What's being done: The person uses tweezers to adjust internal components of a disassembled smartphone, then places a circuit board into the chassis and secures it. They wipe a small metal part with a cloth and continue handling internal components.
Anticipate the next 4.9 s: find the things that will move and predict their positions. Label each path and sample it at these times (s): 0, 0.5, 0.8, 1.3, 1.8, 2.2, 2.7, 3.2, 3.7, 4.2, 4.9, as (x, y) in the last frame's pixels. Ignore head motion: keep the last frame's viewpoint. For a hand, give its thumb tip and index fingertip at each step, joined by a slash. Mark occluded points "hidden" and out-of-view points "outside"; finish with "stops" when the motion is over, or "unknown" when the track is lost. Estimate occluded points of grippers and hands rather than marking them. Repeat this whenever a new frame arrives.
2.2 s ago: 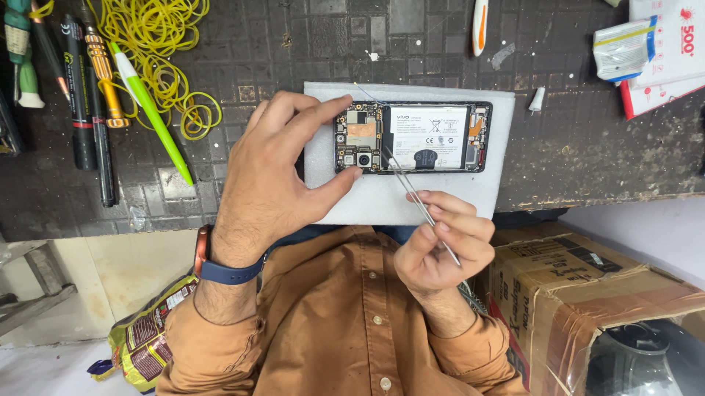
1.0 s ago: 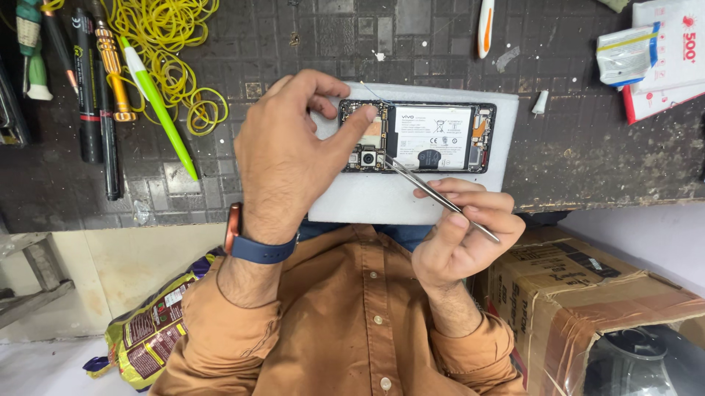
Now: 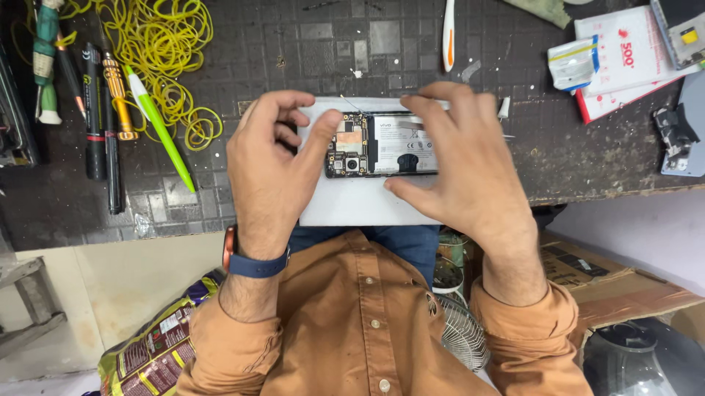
opened smartphone chassis: (399, 144) (396, 139) (397, 137) (410, 110) (375, 133) (389, 142) stops
metal tweezers: (460, 130) (437, 102) (437, 101) (429, 125) (420, 151) (458, 119) (462, 108) (459, 104) (451, 106) (455, 105) (454, 111)
left hand: (329, 114)/(306, 103) (293, 121)/(285, 113) (325, 142)/(273, 107) (342, 163)/(297, 125) (357, 96)/(362, 72) (383, 107)/(390, 80) (394, 109)/(399, 83) (364, 127)/(368, 85) (360, 124)/(366, 98) (360, 120)/(364, 93) (379, 131)/(365, 86)
right hand: (394, 184)/(413, 103) (390, 176)/(399, 98) (385, 176)/(403, 95) (381, 151)/(434, 76) (357, 172)/(412, 117) (416, 108)/(433, 86) (422, 102)/(435, 97) (421, 99)/(440, 85) (406, 111)/(437, 94) stops

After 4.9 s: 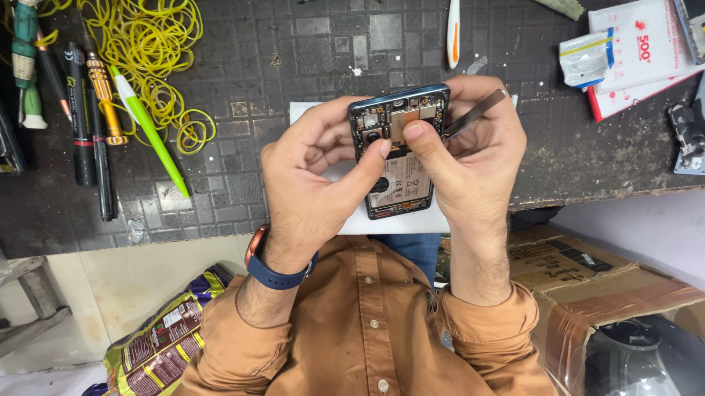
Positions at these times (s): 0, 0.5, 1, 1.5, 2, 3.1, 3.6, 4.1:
opened smartphone chassis: (399, 154) (401, 152) (410, 157) (397, 166) (393, 165) (407, 167) stops
metal tweezers: (462, 122) (469, 123) (474, 129) hidden hidden (476, 127) (454, 164) (434, 199)
white foam pad: (391, 167) (391, 167) (391, 167) (404, 168) (407, 164) stops
left hand: (383, 145)/(368, 97) (388, 143)/(367, 101) (389, 177)/(362, 102) (354, 206)/(307, 152) (354, 200)/(308, 147) (359, 220)/(312, 147) (355, 218)/(314, 155) (354, 215)/(323, 161)
right hand: (411, 122)/(441, 101) (424, 116)/(444, 99) (422, 124)/(438, 96) (355, 144)/(346, 115) (346, 155)/(335, 116) (432, 200)/(415, 128) (427, 189)/(432, 143) (401, 210)/(377, 173)

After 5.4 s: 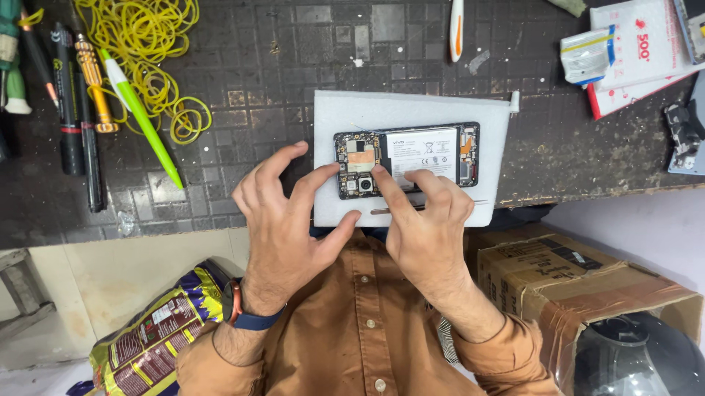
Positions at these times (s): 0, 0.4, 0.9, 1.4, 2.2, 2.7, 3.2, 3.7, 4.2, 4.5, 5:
metal tweezers: (427, 207) (436, 194) (427, 189) (432, 192) (427, 192) (428, 195) (434, 191) (459, 169) (484, 144) (501, 129) (509, 117)
left hand: (354, 214)/(331, 166) (352, 215)/(329, 158) (352, 214)/(329, 157) (353, 214)/(329, 157) (354, 215)/(329, 157) (354, 214)/(331, 156) (354, 214)/(331, 157) (353, 213)/(329, 156) (352, 214)/(328, 159) (352, 216)/(330, 161) (349, 210)/(357, 175)
right hand: (403, 206)/(378, 173) (403, 201)/(388, 158) (397, 199)/(372, 155) (399, 197)/(381, 160) (389, 194)/(383, 158) (387, 194)/(376, 159) (395, 193)/(378, 158) (418, 179)/(400, 147) (428, 190)/(399, 148) (499, 147)/(504, 92) (451, 165)/(428, 135)

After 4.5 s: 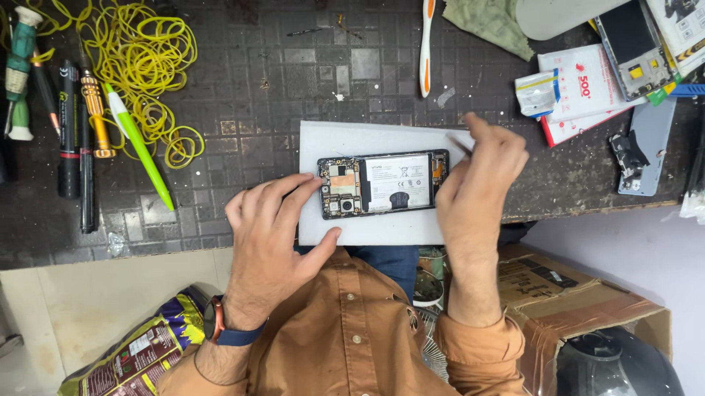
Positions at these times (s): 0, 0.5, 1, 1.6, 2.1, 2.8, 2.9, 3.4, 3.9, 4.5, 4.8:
left hand: (336, 233)/(315, 182) (334, 228)/(340, 195) (333, 229)/(336, 194) (335, 230)/(322, 185) (336, 227)/(323, 183) (335, 230)/(321, 184) (335, 229)/(322, 184) (334, 228)/(335, 192) (335, 230)/(338, 195) (337, 227)/(294, 171) (336, 222)/(328, 180)
right hand: (468, 168)/(467, 120) (425, 185)/(403, 158) (383, 213)/(349, 193) (381, 200)/(351, 192) (370, 213)/(348, 190) (382, 200)/(348, 196) (387, 202)/(350, 196) (380, 211)/(351, 192) (380, 219)/(354, 194) (395, 215)/(422, 152) (388, 220)/(406, 134)

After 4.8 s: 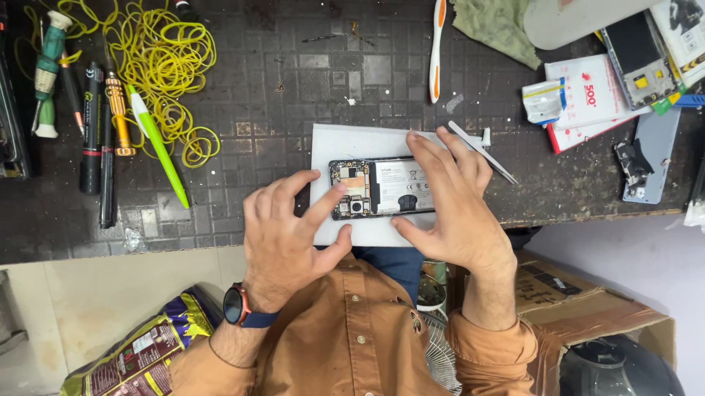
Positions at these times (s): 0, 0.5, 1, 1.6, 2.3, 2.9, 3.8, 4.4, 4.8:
black plastic motherboard cover: (632, 163) (632, 163) (632, 163) (632, 163) (627, 174) (617, 182) (614, 176) stops
left hand: (346, 226)/(339, 184) (343, 226)/(353, 184) (357, 228)/(344, 181) (352, 225)/(329, 173) (354, 220)/(331, 168) (353, 221)/(329, 169) (354, 222)/(329, 170) (348, 224)/(314, 171) (381, 280)/(386, 265)
right hand: (396, 225)/(414, 141) (394, 225)/(396, 155) (509, 207)/(540, 184) (660, 184)/(681, 172) (655, 176)/(654, 175) (616, 178)/(620, 182) (624, 179)/(627, 180) (617, 183)/(614, 183) (434, 263)/(477, 249)

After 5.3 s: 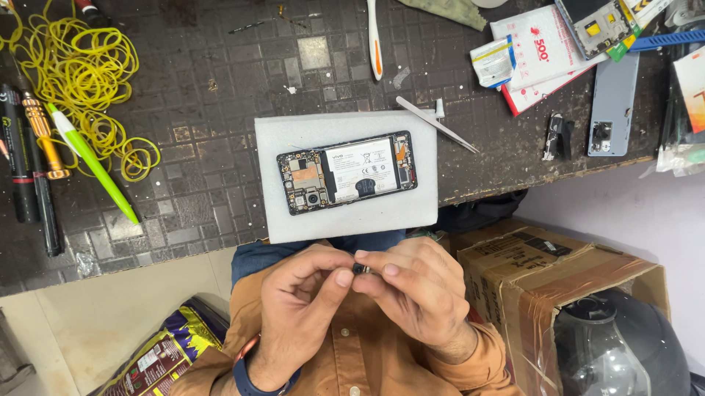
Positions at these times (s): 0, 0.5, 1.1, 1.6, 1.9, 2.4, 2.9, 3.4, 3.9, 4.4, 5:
small black camera module: (360, 268) (359, 267) (357, 267) (344, 267) (325, 252) (331, 251) (322, 251) (323, 257) (319, 249) (322, 247) (327, 250)
green cleaning cloth: (446, 9) (446, 9) (446, 9) (446, 9) (446, 9) outside outside outside (437, 52) (321, 241) (329, 248)
left hand: (346, 275)/(354, 264) (347, 273)/(355, 265) (351, 273)/(350, 264) (344, 272)/(349, 252) (323, 256)/(331, 242) (327, 257)/(334, 243) (321, 257)/(330, 244) (320, 262)/(330, 248) (315, 257)/(324, 240) (321, 256)/(326, 237) (324, 258)/(329, 239)
right hand: (352, 278)/(393, 259) (350, 275)/(378, 250) (354, 275)/(367, 256) (352, 263)/(349, 264) (414, 138)/(415, 114) (431, 18)/(443, 17) (431, 10)/(441, 3) (432, 15)/(444, 8) (476, 84)/(502, 74) (331, 260)/(332, 241) (338, 265)/(344, 248)

